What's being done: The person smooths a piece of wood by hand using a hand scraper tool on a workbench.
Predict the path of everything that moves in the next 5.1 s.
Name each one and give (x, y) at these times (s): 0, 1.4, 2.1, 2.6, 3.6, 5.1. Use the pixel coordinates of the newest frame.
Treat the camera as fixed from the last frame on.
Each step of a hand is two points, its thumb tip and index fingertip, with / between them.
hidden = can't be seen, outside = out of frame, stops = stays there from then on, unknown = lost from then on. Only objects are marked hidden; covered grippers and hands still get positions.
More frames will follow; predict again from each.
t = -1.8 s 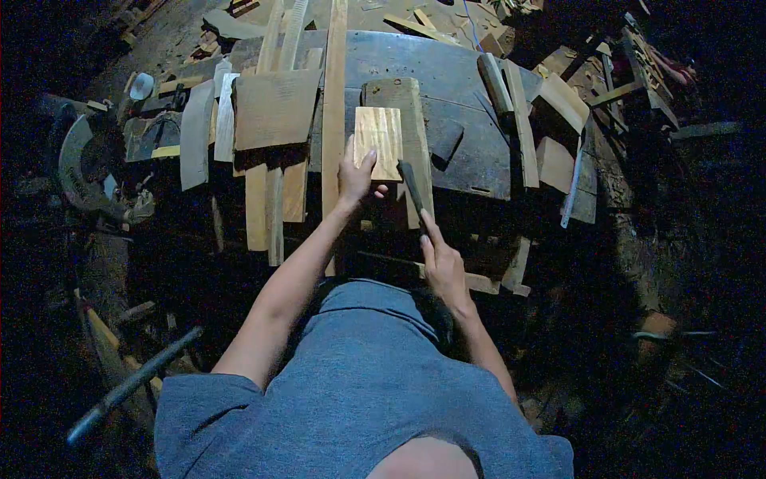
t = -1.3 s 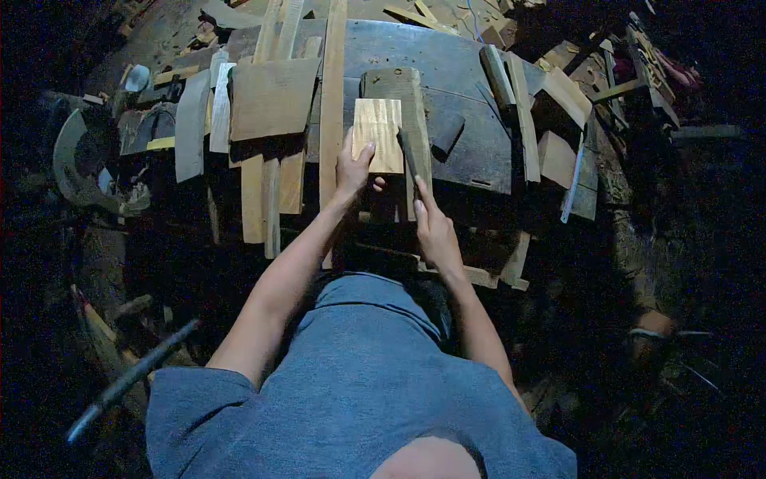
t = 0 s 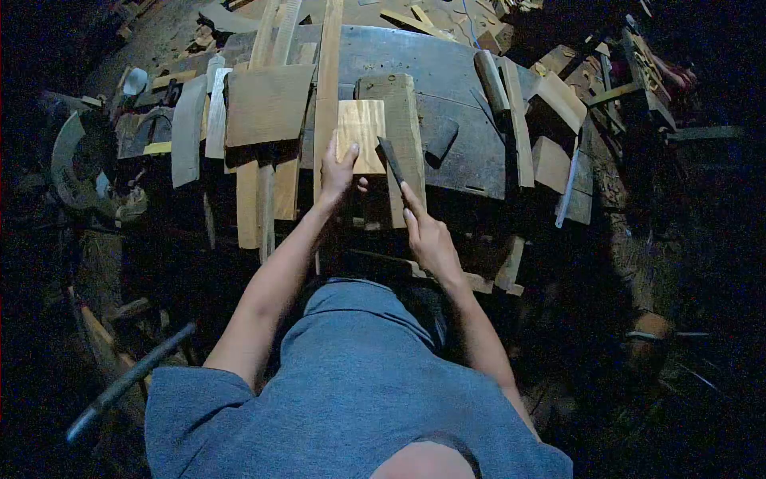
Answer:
small rectangular light wood board: (361, 137) (329, 124) (361, 147) (403, 163) (372, 162) (391, 132)
flat-bladed hand scraper with wooden handle: (401, 183) (370, 168) (406, 155) (449, 144) (480, 143) (427, 173)
left hand: (361, 146)/(353, 132) (321, 136)/(323, 124) (346, 157)/(334, 131) (375, 176)/(370, 138) (330, 145)/(368, 156) (392, 158)/(379, 124)
right hand: (410, 216)/(411, 186) (379, 206)/(379, 171) (401, 194)/(406, 162) (450, 148)/(455, 131) (418, 175)/(419, 151) (419, 208)/(439, 163)

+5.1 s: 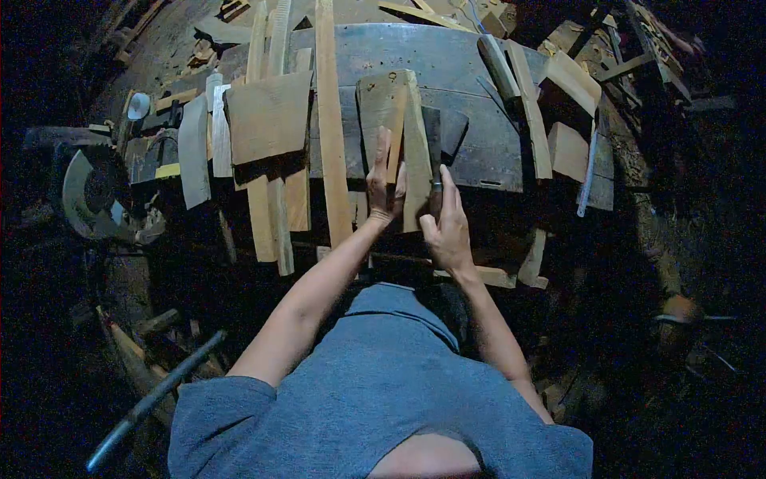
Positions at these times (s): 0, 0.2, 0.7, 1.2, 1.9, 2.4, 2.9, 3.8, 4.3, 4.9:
small rectangular light wood board: (396, 134) (392, 129) (388, 131) (392, 124) (393, 127) (390, 121) (393, 121) (399, 122) (400, 115) (399, 114)
flat-bladed hand scraper with wooden handle: (436, 177) (412, 199) (401, 149) (403, 157) (408, 109) (403, 153) (409, 134) (456, 186) (442, 193) (443, 179)
left hand: (400, 161)/(382, 128) (400, 169)/(386, 143) (407, 167)/(386, 143) (405, 160)/(391, 147) (405, 159)/(386, 135) (403, 156)/(384, 137) (404, 159)/(386, 135) (403, 88)/(388, 76) (394, 104)/(385, 80) (395, 103)/(385, 80)
right hand: (430, 214)/(447, 165) (416, 231)/(424, 189) (406, 185)/(410, 150) (403, 187)/(409, 150) (407, 146)/(413, 111) (407, 178)/(408, 141) (413, 160)/(415, 126) (450, 201)/(456, 183) (439, 209)/(450, 181) (446, 193)/(448, 171)

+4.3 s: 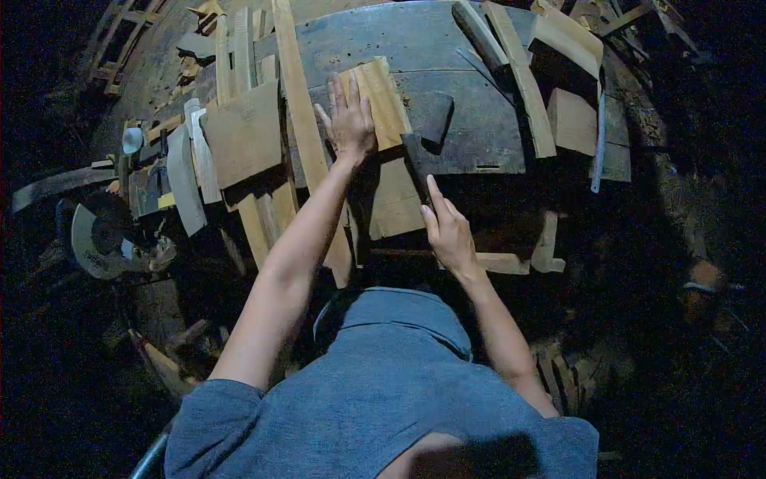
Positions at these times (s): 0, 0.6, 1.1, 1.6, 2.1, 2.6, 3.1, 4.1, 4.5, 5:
flat-bladed hand scraper with wooden handle: (425, 192) (426, 176) (425, 166) (421, 153) (429, 179) (420, 147) (429, 168) (427, 149) (423, 134) (417, 101)
right hand: (426, 208)/(435, 175) (432, 190)/(432, 163) (434, 188)/(434, 157) (428, 177)/(429, 143) (432, 197)/(434, 163) (427, 176)/(429, 141) (437, 187)/(435, 156) (433, 174)/(435, 144) (431, 152)/(431, 128) (426, 121)/(425, 103)

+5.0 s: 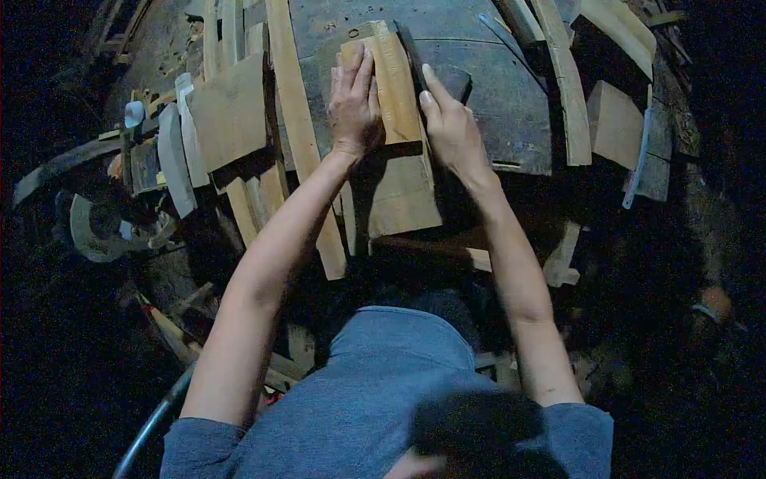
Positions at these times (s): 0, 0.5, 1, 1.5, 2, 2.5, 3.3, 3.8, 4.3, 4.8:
flat-bladed hand scraper with wooden handle: (421, 79) (430, 127) (433, 133) (442, 189) (440, 167) (440, 168) (441, 194) (435, 161) (423, 96) (494, 104)
left hand: (375, 78)/(372, 49) (373, 77)/(368, 49) (374, 77)/(369, 49) (373, 76)/(369, 50) (373, 77)/(370, 49) (373, 74)/(369, 45) (370, 76)/(369, 49) (374, 77)/(370, 49) (374, 77)/(369, 47) (357, 76)/(343, 48)
right hand: (430, 106)/(433, 82) (436, 145)/(439, 111) (437, 141)/(439, 111) (449, 200)/(450, 165) (440, 195)/(448, 157) (440, 195)/(448, 155) (441, 212)/(448, 172) (437, 185)/(443, 147) (430, 117)/(432, 87) (494, 116)/(505, 88)

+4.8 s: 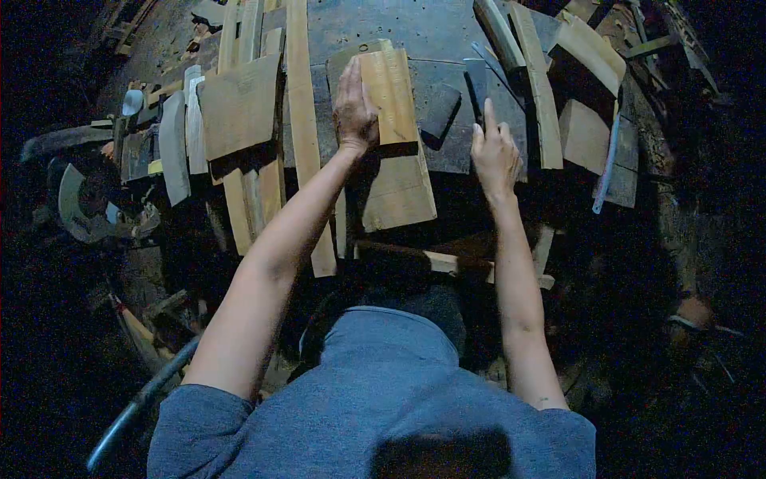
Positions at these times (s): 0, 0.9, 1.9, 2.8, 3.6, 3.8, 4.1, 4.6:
flat-bladed hand scraper with wooden handle: (481, 115) (478, 115) (481, 114) (435, 184) (396, 88) (404, 136) (388, 98) (397, 138)
right hand: (479, 127)/(490, 104) (396, 131)/(400, 122) (477, 141)/(493, 116) (441, 213)/(450, 178) (411, 131)/(403, 92) (417, 175)/(406, 133) (404, 143)/(394, 101) (409, 171)/(399, 129)

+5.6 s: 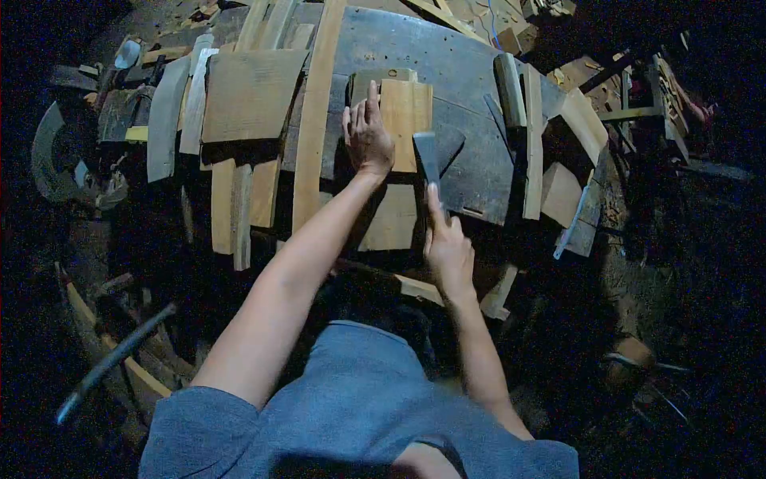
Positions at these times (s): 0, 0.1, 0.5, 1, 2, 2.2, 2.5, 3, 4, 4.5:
small rectangular light wood board: (403, 126) (404, 126) (404, 127) (405, 123) (393, 169) (398, 170) (402, 159) (400, 158) (403, 147) (404, 174)
flat-bladed hand scraper with wooden handle: (432, 187) (435, 147) (479, 166) (479, 161) (479, 161) (479, 161) (479, 161) (479, 161) (476, 159) (483, 158)
left hand: (379, 118)/(370, 82) (382, 116)/(372, 81) (384, 112)/(372, 81) (371, 109)/(362, 85) (343, 111)/(410, 114) (358, 111)/(418, 120) (393, 121)/(400, 125) (371, 114)/(387, 123) (385, 127)/(378, 106) (409, 152)/(422, 139)
right hand: (428, 214)/(434, 176) (431, 184)/(438, 148) (469, 173)/(487, 154) (422, 155)/(431, 151) (445, 218)/(449, 199) (433, 217)/(425, 210) (432, 211)/(427, 200) (435, 205)/(425, 193) (463, 183)/(485, 169) (443, 156)/(446, 140)

